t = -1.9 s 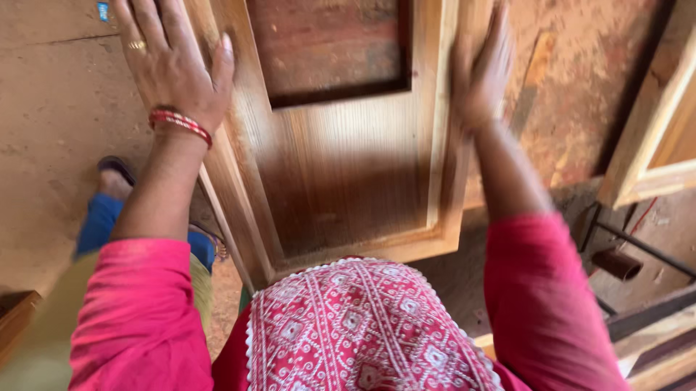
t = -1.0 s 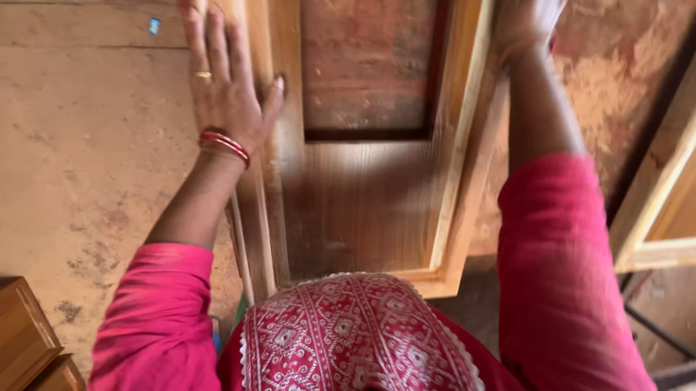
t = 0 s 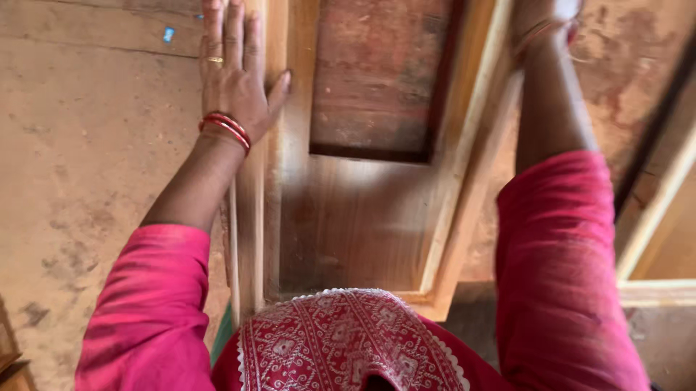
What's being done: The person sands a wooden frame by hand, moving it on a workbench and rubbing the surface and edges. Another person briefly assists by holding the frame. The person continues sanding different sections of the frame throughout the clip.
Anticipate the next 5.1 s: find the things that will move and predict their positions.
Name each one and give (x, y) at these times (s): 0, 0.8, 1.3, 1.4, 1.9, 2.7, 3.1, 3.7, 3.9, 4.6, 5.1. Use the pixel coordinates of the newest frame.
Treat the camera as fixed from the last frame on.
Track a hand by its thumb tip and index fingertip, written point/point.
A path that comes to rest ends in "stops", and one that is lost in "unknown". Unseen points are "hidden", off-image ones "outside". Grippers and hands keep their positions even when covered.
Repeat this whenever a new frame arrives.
small piece of brown sandpaper: (496, 141) outside hidden hidden hidden outside (519, 33) (497, 107) (491, 129) (470, 233) (479, 182)
left hand: (288, 79)/(249, 15) (290, 80)/(247, 16) (293, 83)/(251, 17) (292, 85)/(252, 19) (289, 82)/(250, 19) (291, 80)/(253, 17) (287, 74)/(249, 10) (283, 71)/(240, 6) (273, 72)/(235, 13) (294, 89)/(277, 35) (296, 124)/(308, 88)

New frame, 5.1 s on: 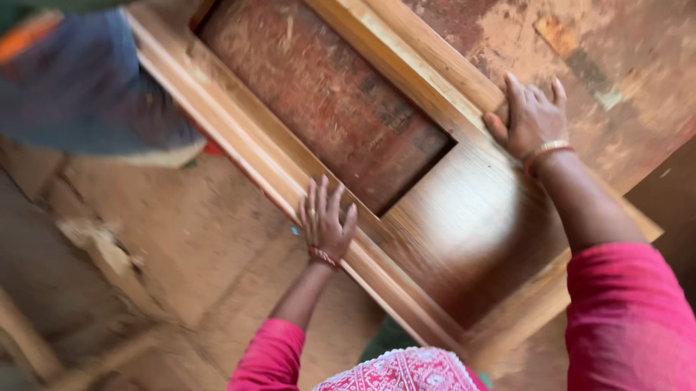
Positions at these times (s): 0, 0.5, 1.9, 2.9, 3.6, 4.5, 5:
left hand: (352, 210)/(339, 187) (298, 119)/(291, 101) (329, 131)/(324, 121) (331, 132)/(323, 134) stops
right hand: (488, 120)/(514, 80) (483, 117)/(505, 87) (524, 86)/(527, 102) (519, 87)/(525, 103) (521, 85)/(527, 102) (517, 89)/(521, 104) (517, 88)/(520, 104)

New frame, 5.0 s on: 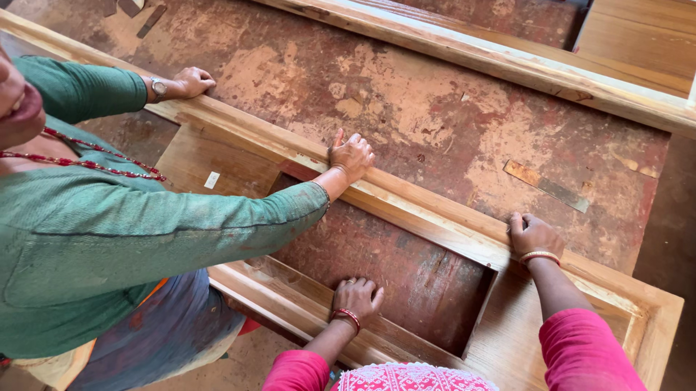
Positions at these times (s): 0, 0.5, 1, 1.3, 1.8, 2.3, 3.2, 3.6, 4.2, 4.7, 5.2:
right hand: (515, 215)/(519, 222) (515, 213)/(517, 224) (514, 214)/(517, 224) (514, 214)/(516, 224) (513, 214)/(516, 224) (513, 214)/(517, 223) (514, 214)/(516, 223) (513, 214)/(517, 220) (514, 211)/(518, 217) (511, 205)/(513, 221) (507, 201)/(508, 215)

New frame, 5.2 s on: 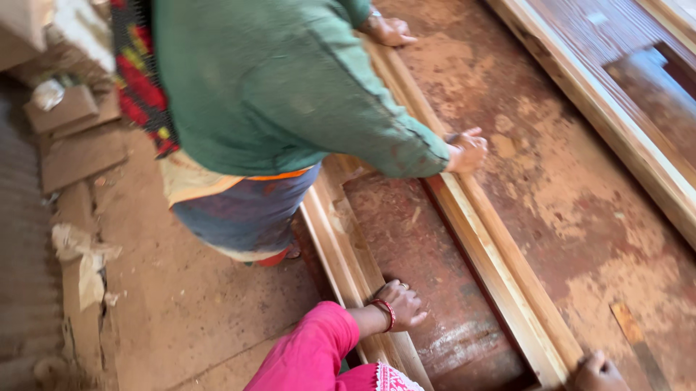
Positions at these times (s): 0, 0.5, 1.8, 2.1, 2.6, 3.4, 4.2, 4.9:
left hand: (425, 315)/(411, 308) (427, 316)/(413, 308) (408, 304)/(398, 298) (410, 304)/(400, 297) (410, 307)/(399, 304) (381, 300)/(375, 298) (386, 305)/(378, 305) (388, 305)/(380, 305)
right hand: (596, 335)/(583, 347) (582, 299)/(577, 313) (594, 347)/(585, 356) (591, 347)/(582, 356) outside outside outside outside

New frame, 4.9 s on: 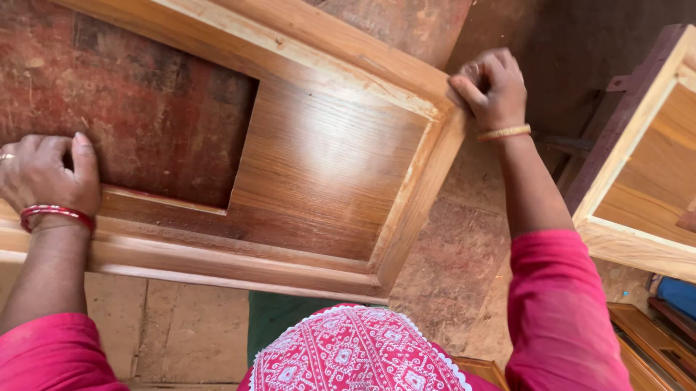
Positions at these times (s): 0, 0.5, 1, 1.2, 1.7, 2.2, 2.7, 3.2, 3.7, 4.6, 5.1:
small piece of brown sandpaper: (470, 85) (446, 76) (329, 7) (331, 10) (316, 17) (316, 15) (399, 97) (452, 100) (430, 102) (336, 60) outside
left hand: (76, 158)/(74, 166) (87, 158)/(80, 168) (93, 142)/(82, 160) (97, 141)/(87, 158) (92, 138)/(84, 155) (92, 144)/(88, 159) (92, 147)/(92, 162) (92, 150)/(91, 163) (90, 151)/(88, 168) (108, 144)/(96, 155) (100, 153)/(89, 159)
right hand: (443, 68)/(462, 60) (438, 63)/(445, 27) (321, 30)/outside (324, 13)/outside (320, 5)/(320, 3) outside (376, 100)/(396, 67) (430, 104)/(456, 84) (420, 105)/(436, 92) (310, 55)/(315, 40) outside

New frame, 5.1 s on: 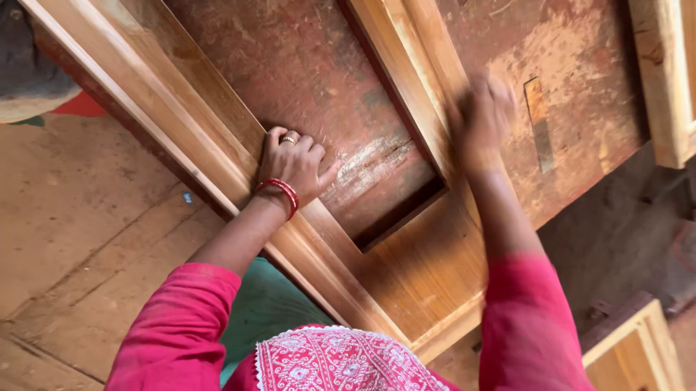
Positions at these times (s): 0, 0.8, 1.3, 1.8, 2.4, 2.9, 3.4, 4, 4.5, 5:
small piece of brown sandpaper: (464, 106) (466, 116) (443, 66) hidden hidden hidden hidden hidden hidden hidden
left hand: (339, 162)/(318, 156) (340, 165)/(320, 159) (340, 167)/(321, 160) (342, 164)/(322, 153) (344, 164)/(324, 155) (339, 163)/(319, 157) (339, 160)/(319, 153) (338, 160)/(316, 154) (334, 152)/(309, 149) (322, 145)/(298, 149)
right hand: (446, 96)/(472, 71) (452, 104)/(468, 104) (429, 64)/(442, 63) outside outside (426, 38)/outside (456, 106)/(492, 72) (470, 139)/(503, 106) (458, 120)/(492, 78) unknown

